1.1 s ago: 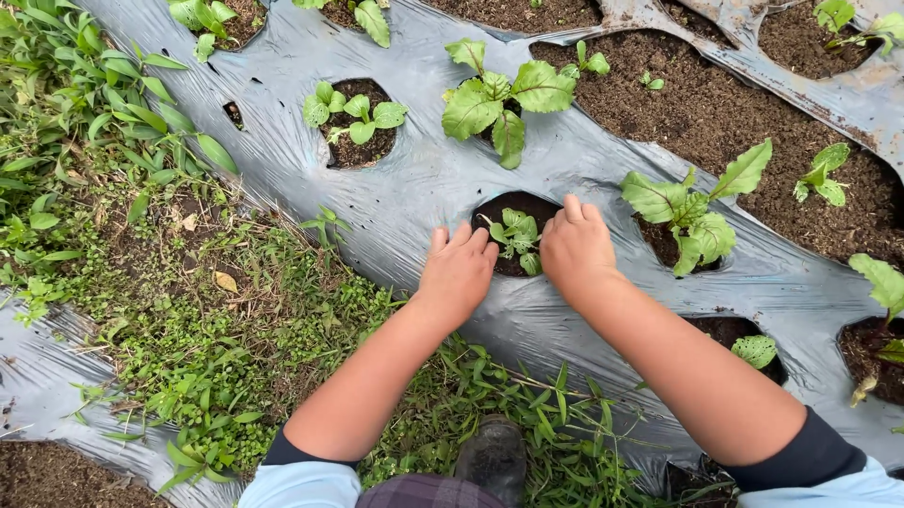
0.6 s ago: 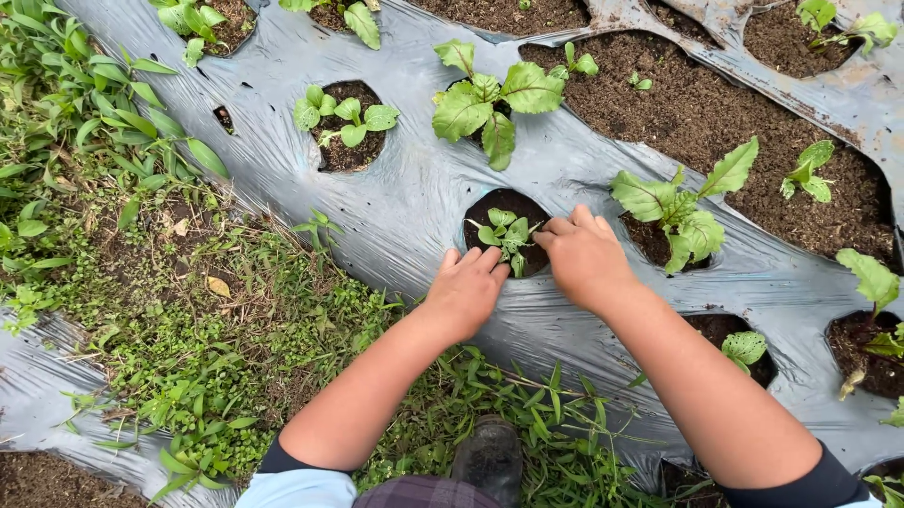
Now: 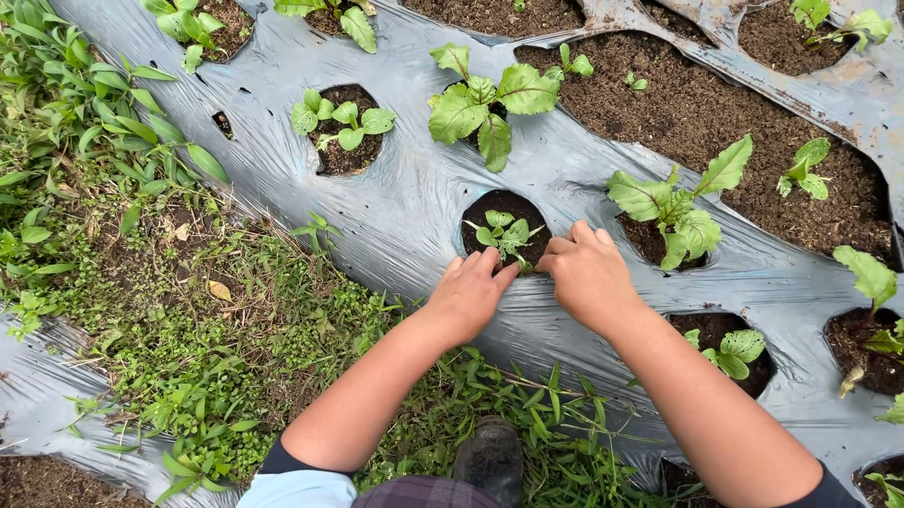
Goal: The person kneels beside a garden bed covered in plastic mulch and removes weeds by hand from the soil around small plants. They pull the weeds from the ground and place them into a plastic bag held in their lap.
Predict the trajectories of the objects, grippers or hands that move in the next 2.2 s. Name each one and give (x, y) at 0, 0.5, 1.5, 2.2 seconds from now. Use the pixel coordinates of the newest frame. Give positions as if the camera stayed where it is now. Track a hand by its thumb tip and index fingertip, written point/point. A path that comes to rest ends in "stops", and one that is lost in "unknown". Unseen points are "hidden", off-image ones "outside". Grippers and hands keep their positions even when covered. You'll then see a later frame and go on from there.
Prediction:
left hand: (495, 282)/(513, 273) (487, 291)/(517, 254) (531, 282)/(537, 274) (627, 242)/(625, 247)
right hand: (559, 264)/(549, 276) (559, 277)/(546, 281) (620, 280)/(601, 278) (686, 262)/(692, 260)

